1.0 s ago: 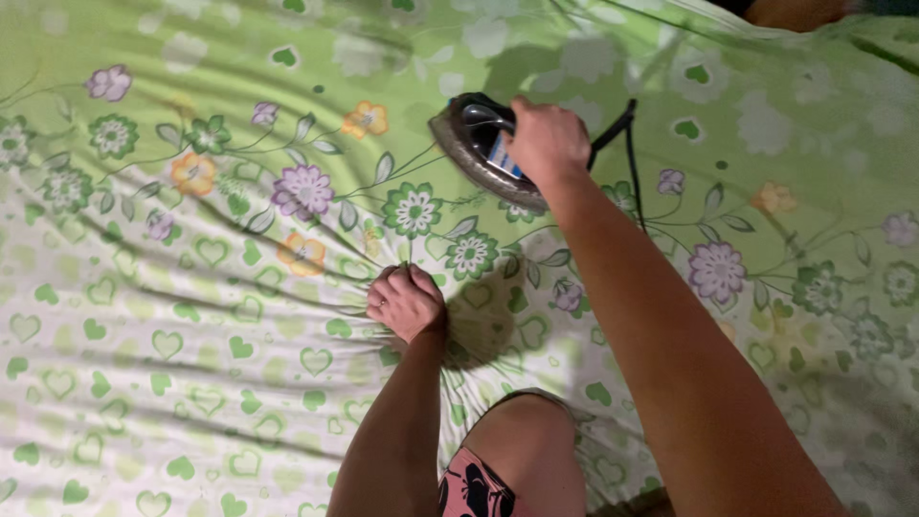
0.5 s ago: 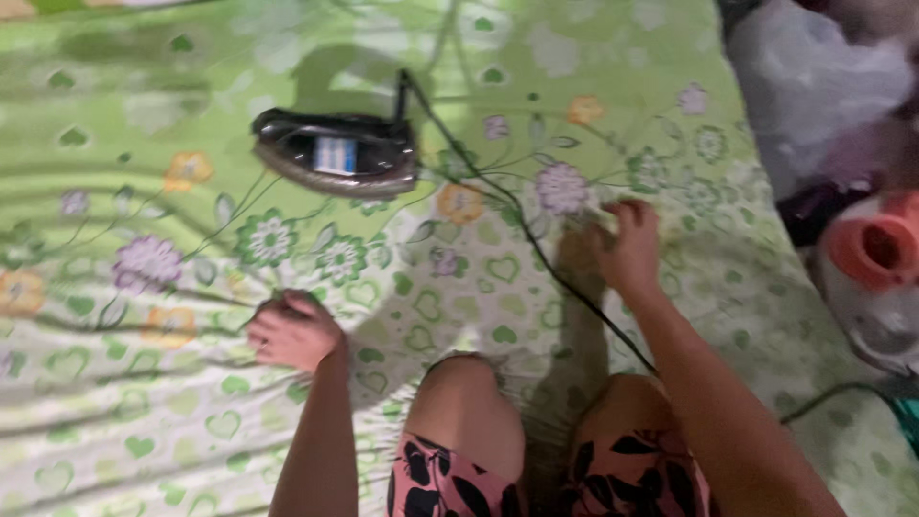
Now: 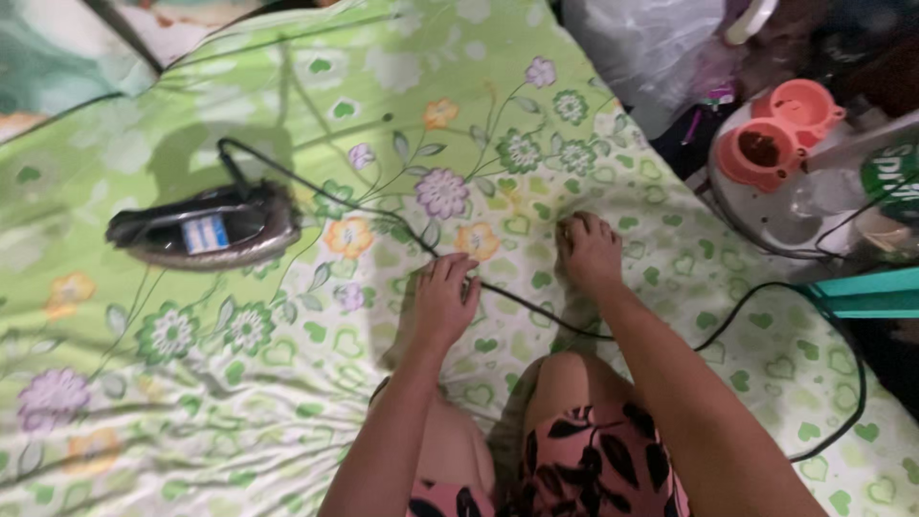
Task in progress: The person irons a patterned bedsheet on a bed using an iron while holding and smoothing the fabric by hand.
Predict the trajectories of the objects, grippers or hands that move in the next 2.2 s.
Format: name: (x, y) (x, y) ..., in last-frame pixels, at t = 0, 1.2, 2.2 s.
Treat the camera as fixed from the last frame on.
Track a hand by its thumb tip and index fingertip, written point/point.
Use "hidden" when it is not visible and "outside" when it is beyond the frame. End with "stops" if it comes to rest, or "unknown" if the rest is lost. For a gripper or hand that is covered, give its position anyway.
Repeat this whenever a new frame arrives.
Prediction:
green floral bedsheet: (345, 287) (434, 147) (453, 113)
left hand: (476, 282)/(473, 264) (429, 35)/(422, 31) (425, 7)/outside
right hand: (561, 238)/(565, 224) (540, 0)/outside outside

